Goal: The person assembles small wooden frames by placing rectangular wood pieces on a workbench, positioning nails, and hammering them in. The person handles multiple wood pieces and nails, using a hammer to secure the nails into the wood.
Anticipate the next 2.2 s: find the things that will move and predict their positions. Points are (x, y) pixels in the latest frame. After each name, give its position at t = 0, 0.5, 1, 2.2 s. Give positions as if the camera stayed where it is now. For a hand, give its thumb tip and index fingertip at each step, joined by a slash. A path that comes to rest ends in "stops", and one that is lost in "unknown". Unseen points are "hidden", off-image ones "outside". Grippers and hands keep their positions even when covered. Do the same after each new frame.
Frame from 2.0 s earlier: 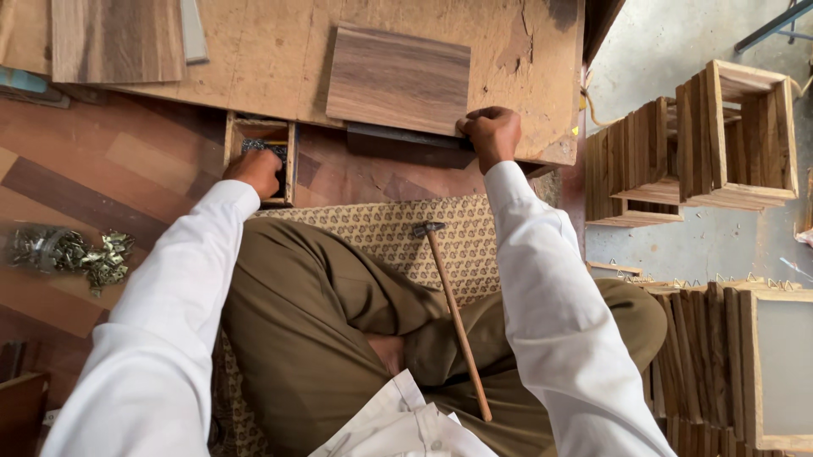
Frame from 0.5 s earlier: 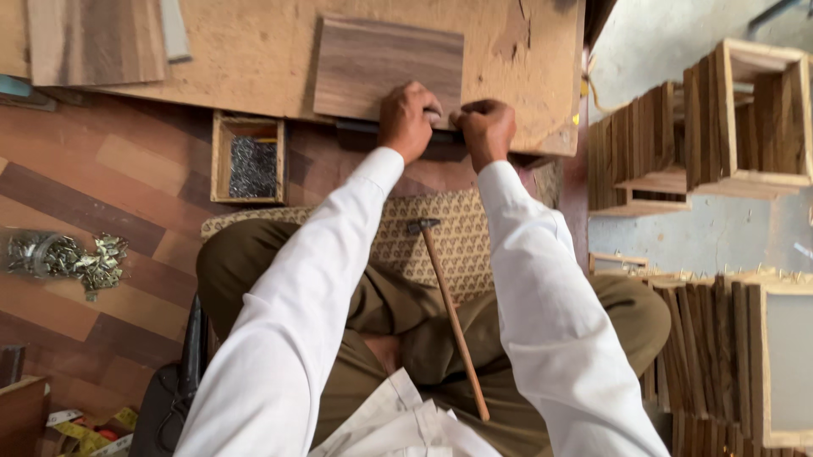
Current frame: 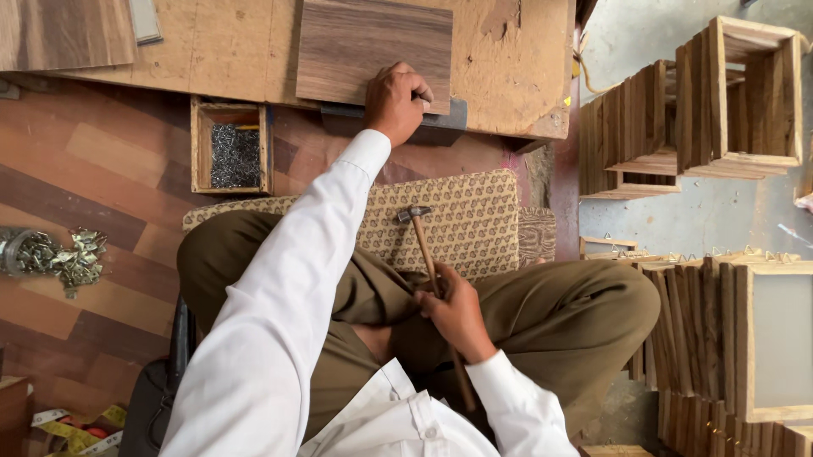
wooden-handled hammer: (436, 289) (471, 193) (476, 165) (476, 167)
right hand: (420, 287)/(430, 258) (464, 233)/(458, 234) (470, 218)/(475, 205) (479, 214)/(478, 212)

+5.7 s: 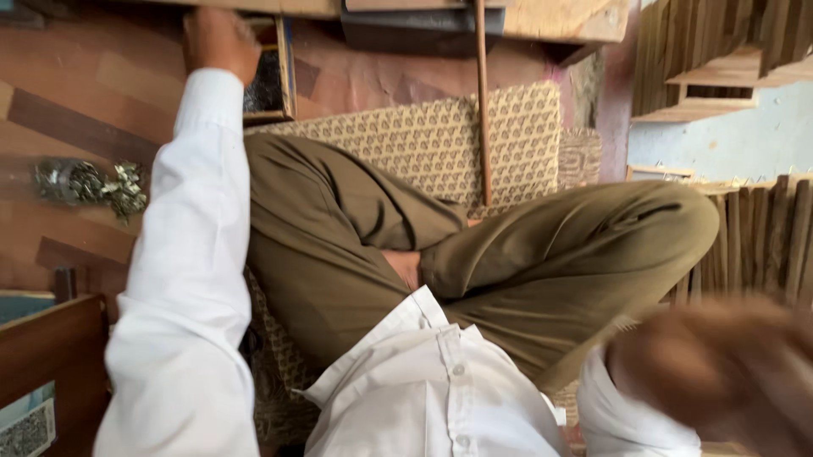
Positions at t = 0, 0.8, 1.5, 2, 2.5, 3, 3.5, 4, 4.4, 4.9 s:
wooden-handled hammer: (483, 102) (482, 97) (481, 87) (482, 88) (478, 88) (483, 88) (449, 84) (442, 87) (435, 75) (449, 47)
small metal nail: hidden hidden (289, 0) outside outside outside outside outside outside outside
left hand: (248, 34)/(249, 32) (272, 87)/(274, 81) (301, 6)/outside outside (366, 0)/outside (374, 4)/outside (373, 0)/(373, 1) (376, 4)/outside (378, 0)/outside (359, 1)/outside
right hand: (651, 437)/(755, 433) (478, 169)/(488, 151) (473, 161)/(482, 144) (475, 164)/(483, 147) (477, 161)/(477, 151) (488, 143)/(468, 147) (467, 149)/(466, 148) (459, 149)/(462, 149) (464, 142)/(467, 131) (471, 136)/(474, 123)

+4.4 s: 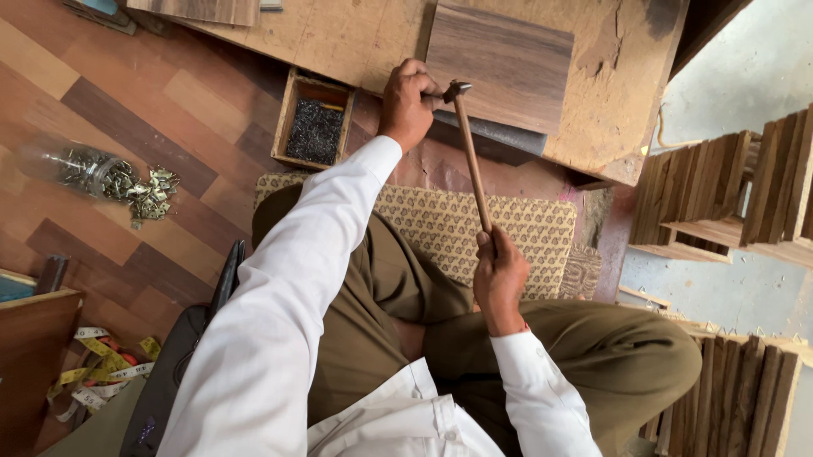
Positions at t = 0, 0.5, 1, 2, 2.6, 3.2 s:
wooden-handled hammer: (475, 175) (496, 159) (490, 156) (552, 155) (558, 190) (543, 189)
rectangular wood-grain panel: (498, 69) (498, 69) (498, 69) (498, 69) (497, 94) (481, 56)
left hand: (436, 98)/(437, 95) (420, 94)/(430, 86) (420, 92)/(428, 78) (425, 87)/(427, 68) (449, 77)/(450, 83) (460, 129)/(463, 127)
right hand: (484, 236)/(488, 226) (494, 234)/(498, 223) (494, 230)/(498, 218) (535, 223)/(531, 215) (545, 229)/(530, 226) (529, 226)/(511, 222)

